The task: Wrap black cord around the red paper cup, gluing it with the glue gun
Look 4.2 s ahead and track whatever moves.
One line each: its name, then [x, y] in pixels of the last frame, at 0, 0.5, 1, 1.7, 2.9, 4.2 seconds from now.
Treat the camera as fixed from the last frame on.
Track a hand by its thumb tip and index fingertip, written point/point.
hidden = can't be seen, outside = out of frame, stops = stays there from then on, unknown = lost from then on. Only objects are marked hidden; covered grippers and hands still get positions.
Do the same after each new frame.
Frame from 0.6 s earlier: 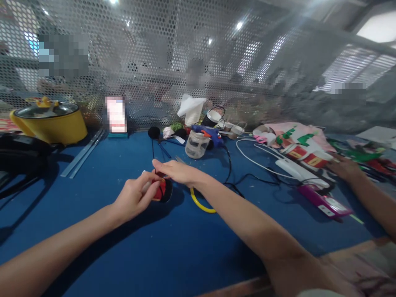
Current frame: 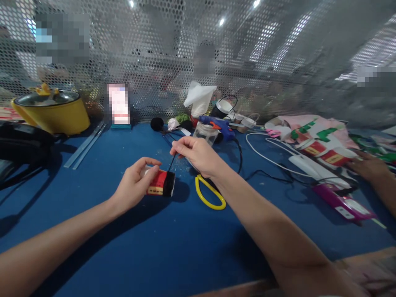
red paper cup: [160, 183] [164, 188] [164, 187] [162, 182] [152, 169] [145, 157]
black cord: [171, 163] [172, 167] [171, 170] [168, 166] [161, 164] [155, 151]
left hand: [160, 167]/[160, 166] [163, 175]/[164, 172] [161, 177]/[163, 174] [160, 170]/[160, 167] [153, 159]/[152, 154] [142, 145]/[140, 137]
right hand: [171, 143]/[173, 153] [169, 148]/[171, 158] [167, 155]/[170, 166] [164, 163]/[172, 171] [163, 170]/[166, 171] [181, 178]/[185, 186]

